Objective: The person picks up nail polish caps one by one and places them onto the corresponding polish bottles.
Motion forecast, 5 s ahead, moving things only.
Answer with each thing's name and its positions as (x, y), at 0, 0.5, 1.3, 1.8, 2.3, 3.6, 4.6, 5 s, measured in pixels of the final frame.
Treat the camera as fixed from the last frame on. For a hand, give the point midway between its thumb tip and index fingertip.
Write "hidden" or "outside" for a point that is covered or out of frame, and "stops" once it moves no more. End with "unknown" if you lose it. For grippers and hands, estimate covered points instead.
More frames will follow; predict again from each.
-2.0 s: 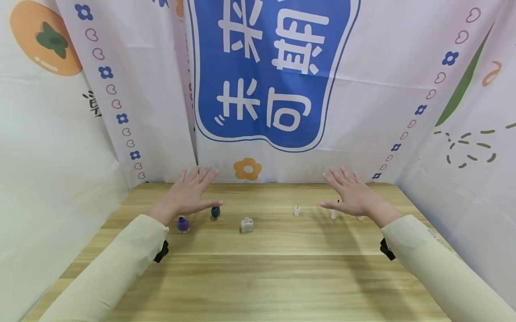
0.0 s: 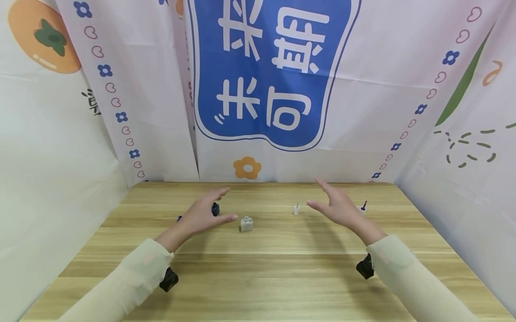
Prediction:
left hand: (227, 202) (232, 214) (237, 221) (237, 222) (238, 223) (238, 224) (239, 218) (242, 216)
right hand: (304, 190) (298, 198) (294, 206) (292, 205) (289, 207) (289, 209) (289, 205) (289, 204)

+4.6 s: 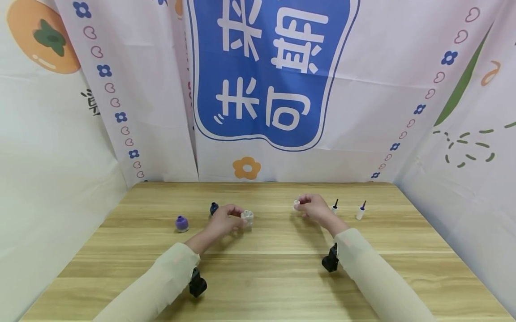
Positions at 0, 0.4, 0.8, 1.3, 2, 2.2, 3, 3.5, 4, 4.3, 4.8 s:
clear glass nail polish bottle: (248, 218) (249, 216) (251, 215) (253, 215) (255, 217) (257, 219) (261, 225) (263, 229) (264, 231) stops
white polish cap with clear brush: (297, 205) (297, 204) (297, 202) (294, 202) (289, 206) (287, 208) (286, 217) (286, 221) stops
left hand: (239, 218) (241, 216) (243, 216) (245, 215) (248, 217) (249, 218) (254, 225) (256, 228) (257, 229) stops
right hand: (288, 205) (289, 204) (289, 202) (286, 201) (280, 207) (277, 209) (276, 219) (274, 223) (274, 226) stops

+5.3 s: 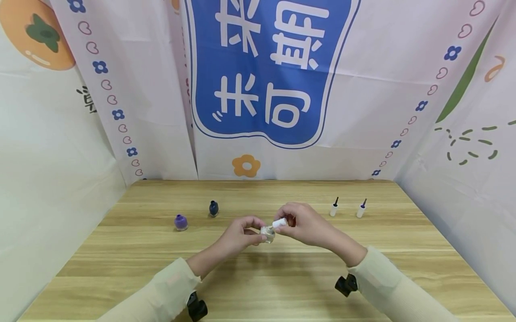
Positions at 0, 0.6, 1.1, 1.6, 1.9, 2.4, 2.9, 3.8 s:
white polish cap with clear brush: (280, 223) (275, 224) (273, 224) (271, 223) (271, 222) (270, 220) stops
right hand: (268, 227) (264, 229) (262, 229) (263, 228) (262, 226) (261, 220) stops

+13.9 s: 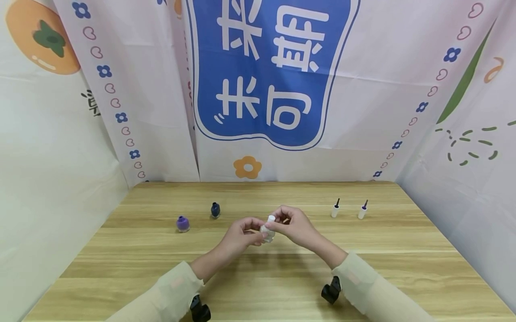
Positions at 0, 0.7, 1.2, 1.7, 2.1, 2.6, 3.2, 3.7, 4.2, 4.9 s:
clear glass nail polish bottle: (268, 234) (268, 234) (268, 233) (268, 233) (267, 233) (267, 233) (266, 233) (267, 228) (268, 220) (272, 208)
white polish cap with clear brush: (271, 221) (271, 220) (271, 219) (270, 220) (270, 221) (269, 220) (269, 219) (270, 215) (271, 210) (273, 196)
left hand: (260, 230) (260, 229) (261, 229) (260, 229) (260, 229) (260, 229) (259, 228) (259, 224) (260, 216) (262, 204)
right hand: (262, 223) (262, 222) (263, 222) (261, 219) (260, 221) (260, 222) (260, 220) (262, 217) (263, 211) (265, 198)

